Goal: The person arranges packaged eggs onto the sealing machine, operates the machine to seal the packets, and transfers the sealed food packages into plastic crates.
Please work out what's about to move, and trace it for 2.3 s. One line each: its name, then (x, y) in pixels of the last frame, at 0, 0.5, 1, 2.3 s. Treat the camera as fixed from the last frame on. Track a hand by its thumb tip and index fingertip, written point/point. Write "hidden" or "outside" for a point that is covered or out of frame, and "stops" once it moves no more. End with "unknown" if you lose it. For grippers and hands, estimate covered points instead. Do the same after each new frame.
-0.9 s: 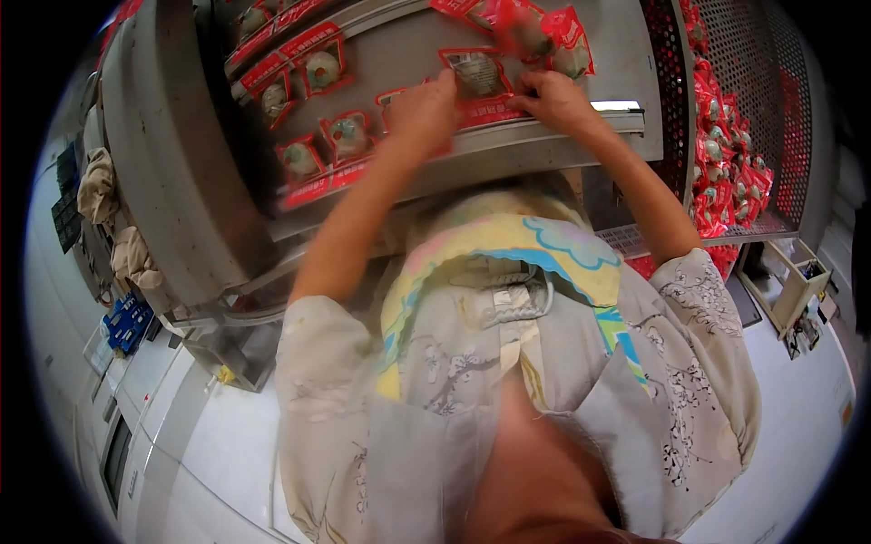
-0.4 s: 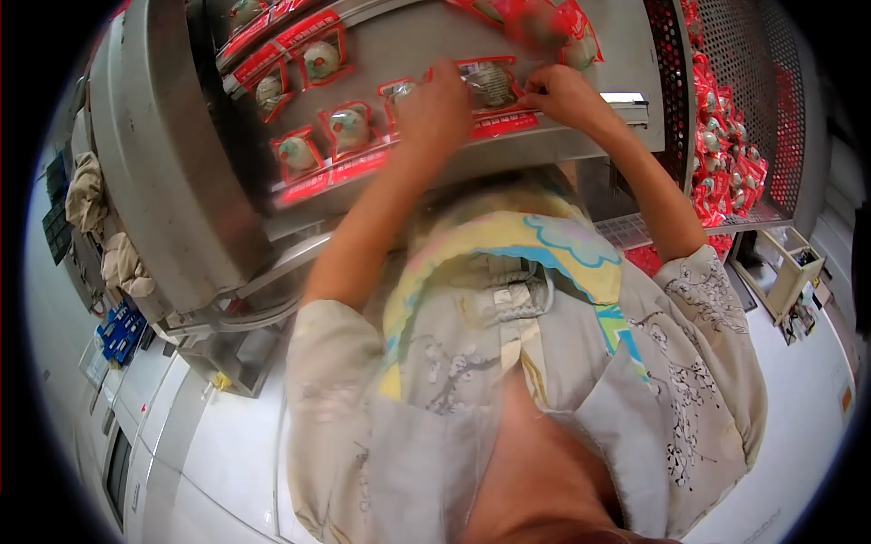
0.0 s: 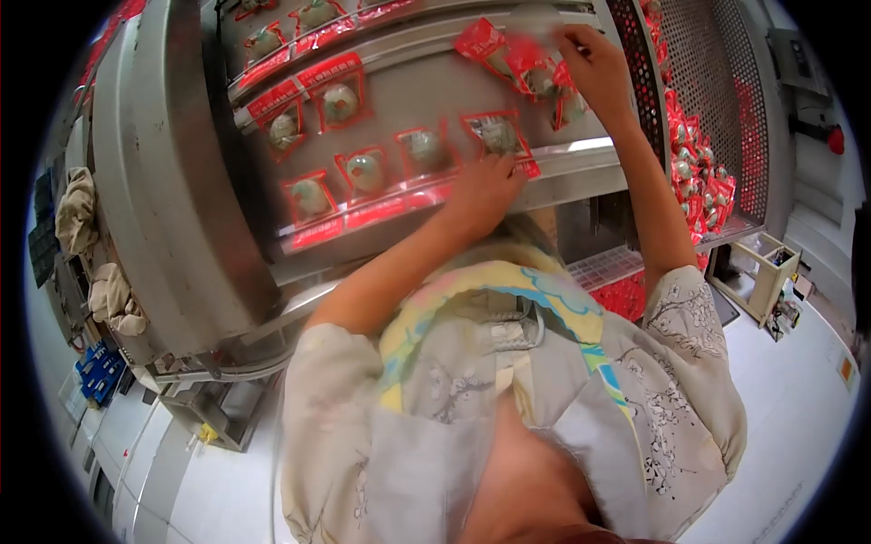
red-edged egg packet: (535, 61) (487, 57) (435, 61) (409, 74)
left hand: (507, 188)/(515, 175) (490, 71)/(476, 64) (395, 49)/(395, 49) (431, 106)/(425, 68)
right hand: (554, 40)/(552, 31) (493, 38)/(504, 42) (446, 36)/(440, 42) (442, 45)/(446, 38)

